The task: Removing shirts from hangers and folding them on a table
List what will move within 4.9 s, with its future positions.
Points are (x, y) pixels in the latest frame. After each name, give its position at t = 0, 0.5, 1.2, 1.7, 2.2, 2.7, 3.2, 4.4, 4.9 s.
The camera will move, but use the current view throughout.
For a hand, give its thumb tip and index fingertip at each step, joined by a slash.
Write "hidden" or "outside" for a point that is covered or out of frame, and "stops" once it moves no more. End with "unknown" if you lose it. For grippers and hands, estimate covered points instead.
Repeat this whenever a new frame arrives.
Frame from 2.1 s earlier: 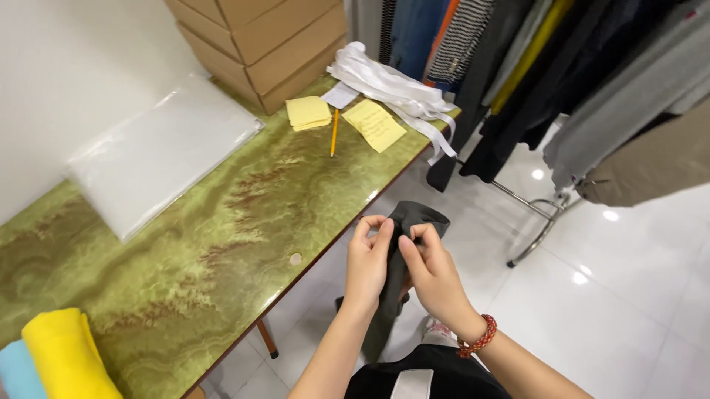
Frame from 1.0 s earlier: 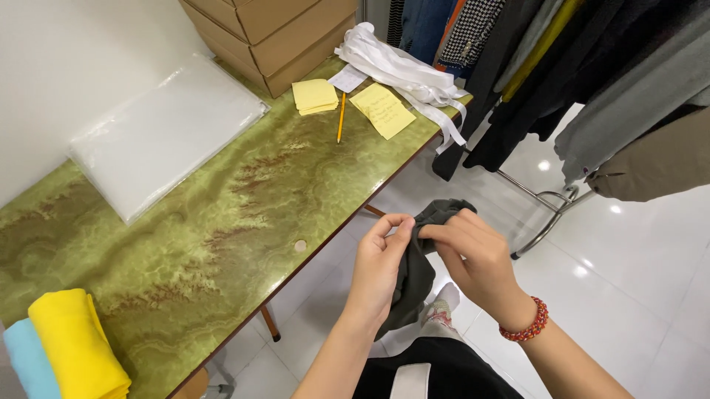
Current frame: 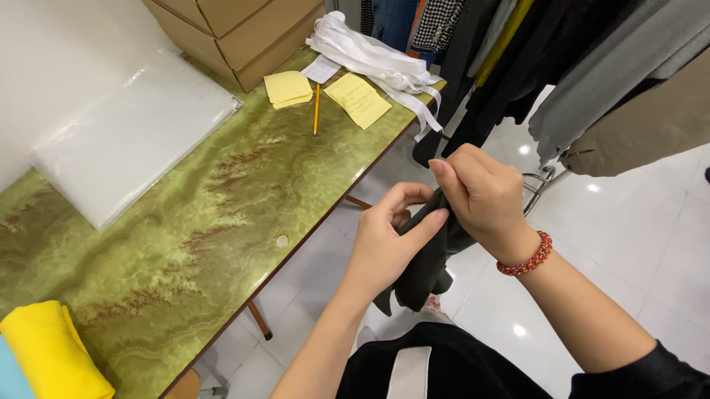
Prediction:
dark gray printed T-shirt: (426, 260) (441, 241) (421, 228) (411, 238) (435, 216) (458, 203) (457, 211) (361, 197) (321, 220)
left hand: (443, 212)/(433, 196) (431, 200)/(433, 188) (425, 201)/(422, 186) (408, 192)/(420, 171) (401, 207)/(407, 198) (436, 211)/(422, 189) (402, 216)/(409, 210) (259, 263)/(265, 251) (242, 309)/(240, 304)
right hand: (437, 155)/(452, 186) (420, 212)/(432, 174) (436, 191)/(439, 179) (426, 166)/(436, 150) (462, 151)/(493, 139) (470, 126)/(507, 131) (488, 143)/(509, 133) (420, 75)/(435, 74) (345, 148)/(337, 113)

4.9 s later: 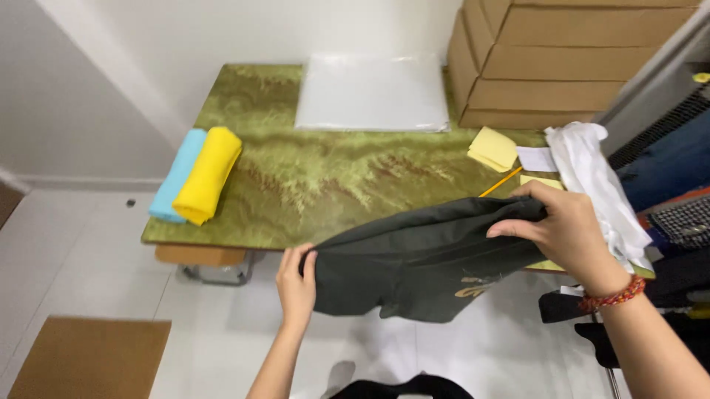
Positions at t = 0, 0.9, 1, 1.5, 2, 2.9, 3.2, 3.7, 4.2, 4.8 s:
dark gray printed T-shirt: (416, 260) (360, 223) (355, 204) (358, 130) (365, 92) (373, 118) (365, 126) (373, 129) (369, 101) (376, 129)
left hand: (311, 254)/(313, 249) (223, 218)/(222, 218) (221, 203)/(219, 202) (250, 112)/(248, 116) (292, 86)/(288, 91) (301, 128)/(294, 131) (302, 112)/(295, 116) (293, 111)/(289, 117) (364, 100)/(362, 101) (354, 144)/(333, 129)
right hand: (491, 235)/(513, 206) (427, 130)/(428, 124) (423, 112)/(423, 108) (404, 15)/(411, 12) (389, 26)/(391, 27) (365, 74)/(362, 70) (344, 99)/(348, 88) (329, 124)/(329, 125) (387, 95)/(364, 103) (394, 112)/(382, 115)

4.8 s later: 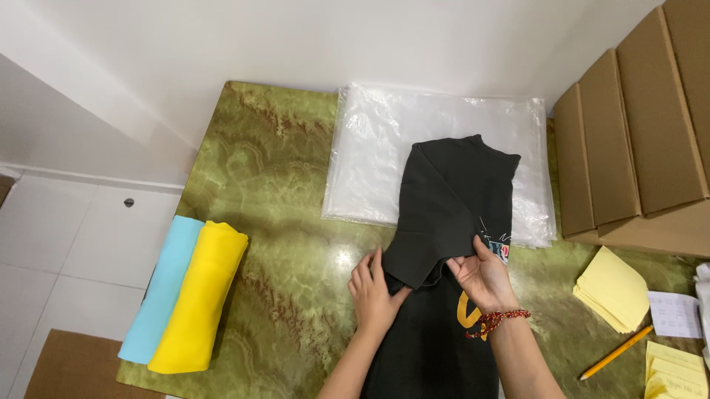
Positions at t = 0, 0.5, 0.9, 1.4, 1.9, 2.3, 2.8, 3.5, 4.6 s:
dark gray printed T-shirt: (446, 260) (445, 267) (444, 263) (454, 230) (464, 221) (457, 234) (445, 269) (437, 299) (431, 354)
left hand: (411, 281)/(379, 249) (384, 275)/(385, 259) (374, 276)/(390, 272) (420, 162)/(408, 157) (433, 156)/(433, 150) (429, 178)/(431, 166) (418, 212)/(420, 211) (411, 234)/(420, 220) (405, 311)/(405, 301)
right hand: (477, 236)/(455, 229) (452, 263)/(461, 269) (473, 284)/(507, 268) (513, 159)/(524, 165) (521, 181)/(518, 171) (507, 198)/(503, 184) (514, 239)/(510, 246) (485, 256)/(486, 247) (477, 331)/(483, 324)

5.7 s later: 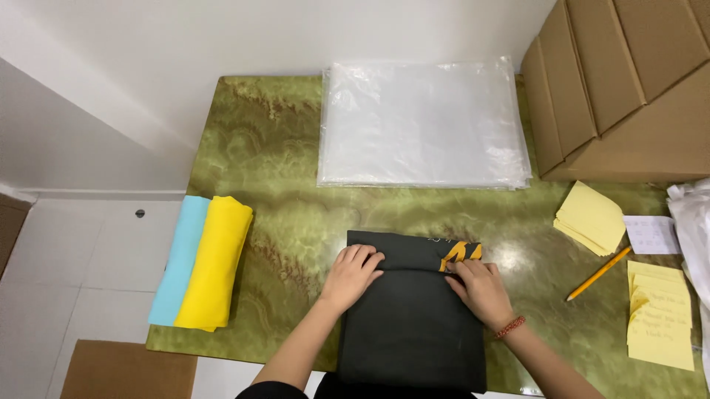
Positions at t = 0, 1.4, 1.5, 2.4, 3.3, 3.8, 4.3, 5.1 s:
dark gray printed T-shirt: (413, 305) (404, 303) (404, 298) (408, 284) (411, 308) (398, 308) (306, 267) (257, 253)
left hand: (380, 272)/(381, 257) (372, 269)/(379, 230) (370, 271)/(379, 231) (367, 274)/(367, 262) (392, 330)/(382, 288) (383, 335)/(371, 290) (304, 310)/(294, 278) (268, 292)/(263, 279)
right hand: (448, 279)/(452, 275) (436, 269)/(439, 249) (436, 268)/(444, 251) (440, 260)/(439, 231) (441, 302)/(442, 281) (436, 320)/(436, 282) (397, 325)/(412, 288) (399, 349)/(419, 313)

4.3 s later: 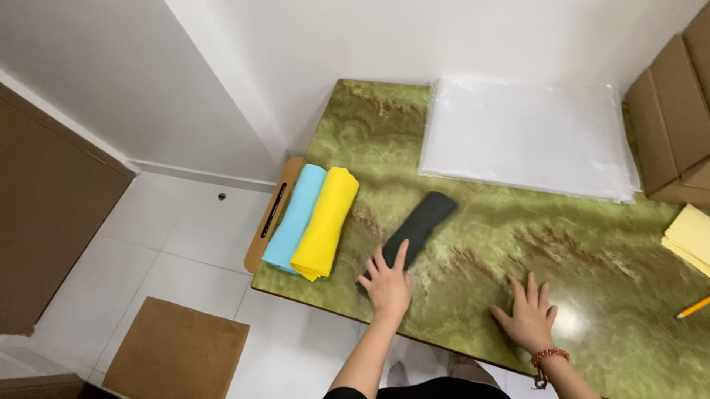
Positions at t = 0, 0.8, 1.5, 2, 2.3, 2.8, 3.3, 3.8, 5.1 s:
dark gray printed T-shirt: (415, 233) (373, 211) hidden hidden hidden hidden hidden hidden hidden
left hand: (405, 274)/(405, 240) (379, 248)/(376, 235) outside unknown
right hand: (491, 308)/(508, 276) (498, 325)/(520, 295) outside unknown

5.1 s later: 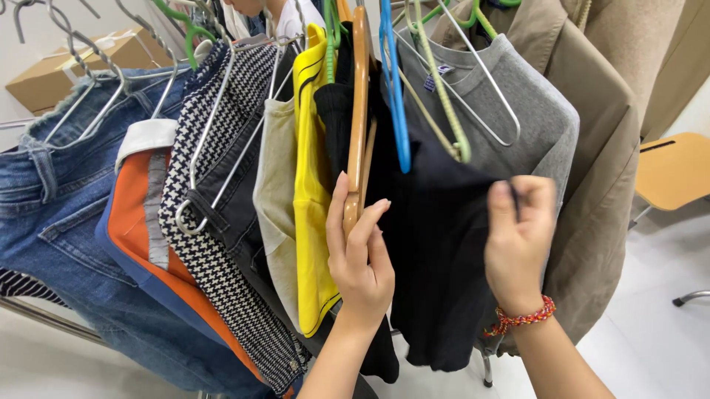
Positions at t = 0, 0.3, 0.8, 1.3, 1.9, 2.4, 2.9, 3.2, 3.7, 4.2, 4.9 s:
black long-sleeve top: (442, 255) (448, 246) (456, 269) (535, 341) outside outside outside outside outside outside outside
wooden hanger: (359, 116) (368, 113) (394, 108) (432, 169) (432, 169) hidden hidden hidden hidden hidden hidden
left hand: (367, 220)/(382, 200) (370, 228)/(376, 209) (426, 211)/(423, 179) (607, 376)/(555, 324) outside unknown
right hand: (506, 182)/(515, 189) (517, 179)/(526, 194) (479, 197)/(490, 199) (597, 280)/(616, 277) outside unknown

